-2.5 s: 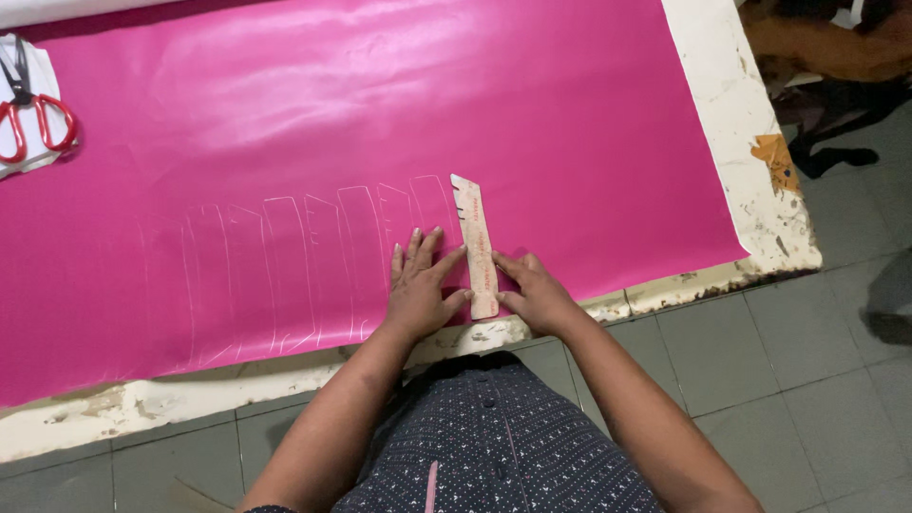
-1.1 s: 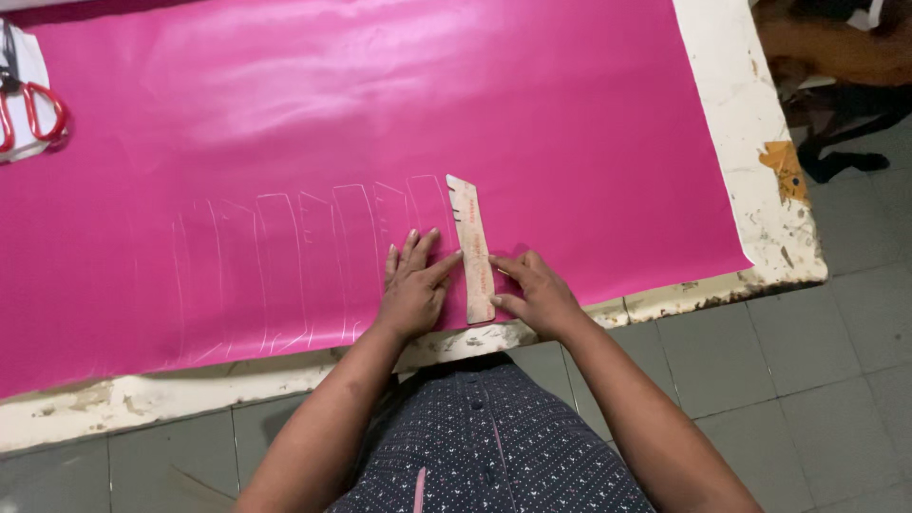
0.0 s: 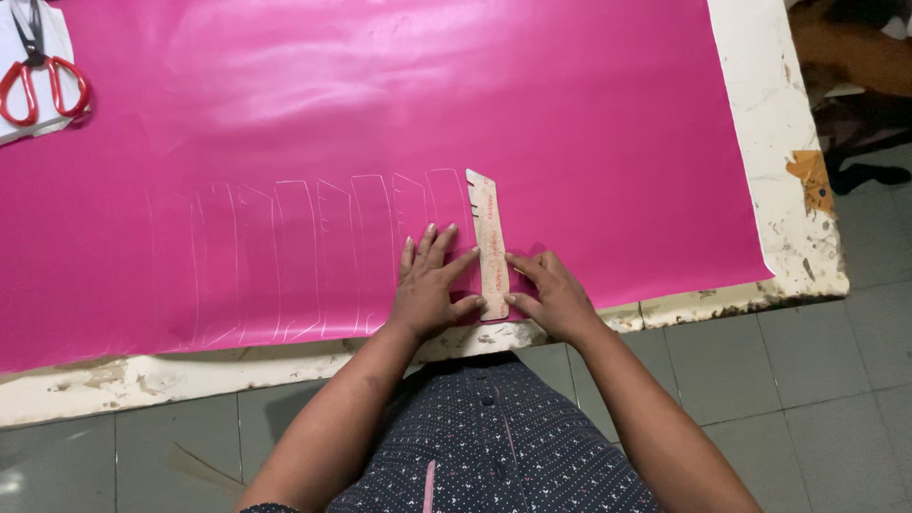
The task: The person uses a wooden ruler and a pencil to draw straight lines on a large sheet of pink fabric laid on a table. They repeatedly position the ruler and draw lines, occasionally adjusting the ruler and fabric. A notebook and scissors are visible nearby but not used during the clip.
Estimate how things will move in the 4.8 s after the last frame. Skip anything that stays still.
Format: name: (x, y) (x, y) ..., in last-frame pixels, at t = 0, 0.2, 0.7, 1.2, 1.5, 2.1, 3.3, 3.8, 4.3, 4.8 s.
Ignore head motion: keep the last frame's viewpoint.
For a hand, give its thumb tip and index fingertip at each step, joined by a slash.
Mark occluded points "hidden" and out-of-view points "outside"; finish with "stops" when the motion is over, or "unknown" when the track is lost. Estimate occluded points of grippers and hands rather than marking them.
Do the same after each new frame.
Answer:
flat notched wooden ruler template: (489, 245) (490, 245) (491, 245) (491, 244) (491, 244) (491, 244) (493, 224) (494, 241) stops
small thin pencil: (516, 266) (516, 266) hidden hidden hidden (517, 269) (485, 244) (488, 203) (486, 193) (483, 175)
left hand: (483, 304)/(476, 249) (482, 303)/(477, 249) (483, 303)/(477, 250) (483, 301)/(479, 249) (482, 302)/(476, 250) (485, 303)/(478, 248) (501, 304)/(496, 280) (501, 298)/(503, 279) (496, 299)/(500, 283) (492, 305)/(499, 287)
right hand: (509, 299)/(509, 256) (509, 300)/(509, 256) (509, 300)/(509, 257) (509, 301)/(510, 258) (510, 300)/(511, 258) (509, 300)/(510, 259) (478, 250)/(484, 246) (485, 207)/(489, 206) (482, 195)/(487, 192) (478, 176)/(482, 173)

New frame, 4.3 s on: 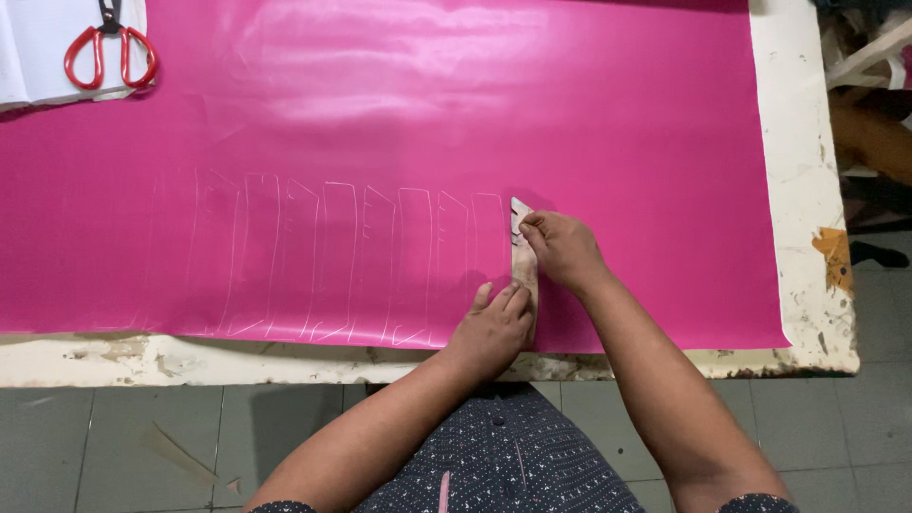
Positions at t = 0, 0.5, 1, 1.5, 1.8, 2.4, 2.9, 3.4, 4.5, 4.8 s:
small thin pencil: (524, 222) (523, 204) (520, 189) (512, 186) (511, 188) (532, 187) (547, 207) (545, 217) (529, 356) (520, 353)
left hand: (519, 327)/(524, 312) (513, 332)/(522, 316) (511, 332)/(521, 316) (484, 330)/(503, 310) (484, 330)/(504, 310) (504, 332)/(515, 317) (501, 333)/(515, 318) (501, 330)/(517, 313) (507, 316)/(521, 314) (503, 312)/(520, 309)
right hand: (521, 224)/(524, 221) (520, 205)/(522, 203) (513, 188)/(515, 186) (500, 180)/(500, 178) (501, 182)/(501, 178) (530, 184)/(526, 182) (542, 205)/(542, 204) (544, 220)/(544, 215) (529, 363)/(524, 352) (522, 361)/(516, 349)

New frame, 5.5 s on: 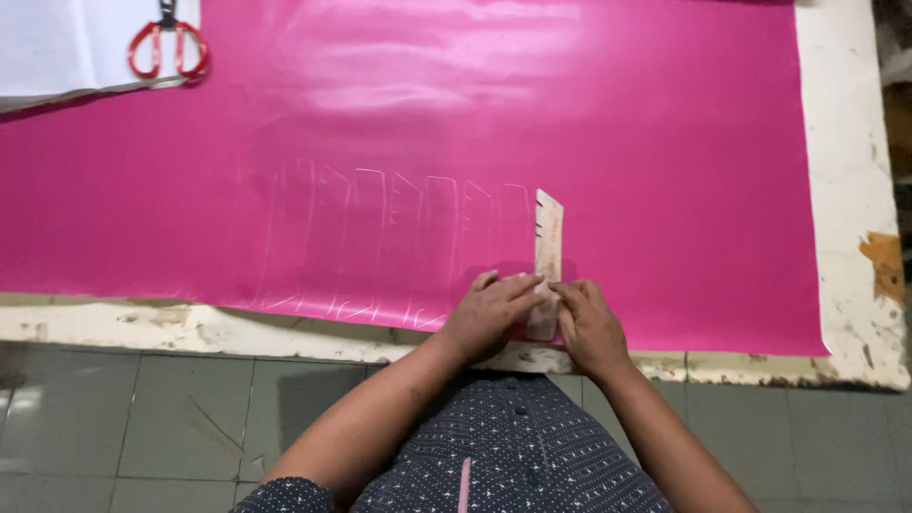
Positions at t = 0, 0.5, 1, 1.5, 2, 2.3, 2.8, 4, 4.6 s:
flat notched wooden ruler template: (547, 262) (545, 258) (590, 245) (609, 248) (629, 248) (631, 246) (634, 245) (603, 252) (605, 272)
left hand: (518, 315)/(544, 291) (493, 319)/(499, 293) (491, 310)/(494, 292) (456, 325)/(452, 308) (415, 343)/(412, 320) (421, 343)/(418, 319) (424, 343)/(420, 318) (499, 303)/(499, 276) (501, 309)/(503, 281)
right hand: (557, 304)/(555, 287) (540, 304)/(546, 276) (574, 295)/(582, 275) (599, 291)/(631, 259) (616, 288)/(646, 264) (615, 288)/(653, 256) (619, 286)/(651, 261) (590, 289)/(629, 263) (626, 262)/(630, 256)

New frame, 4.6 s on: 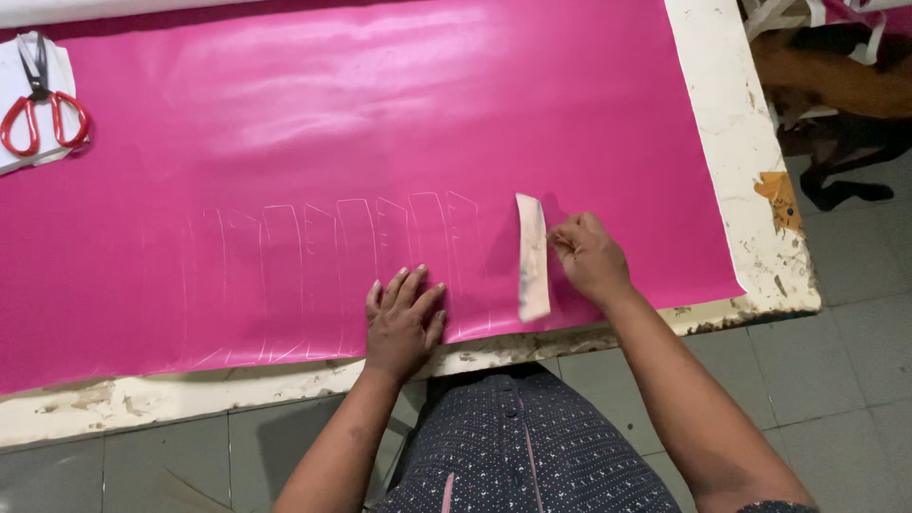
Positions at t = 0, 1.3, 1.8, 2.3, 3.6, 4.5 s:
flat notched wooden ruler template: (533, 258) (504, 257) (504, 257) (503, 258) (504, 259) (506, 239)
small thin pencil: (559, 238) (529, 278) (530, 279) (530, 279) (528, 279) (496, 258)
left hand: (443, 315)/(440, 286) (496, 327)/(488, 261) (496, 322)/(489, 261) (495, 322)/(489, 262) (492, 312)/(502, 277) (521, 324)/(503, 287)
right hand: (550, 245)/(553, 238) (522, 318)/(517, 259) (524, 320)/(519, 260) (522, 321)/(519, 262) (522, 318)/(520, 265) (491, 263)/(496, 261)

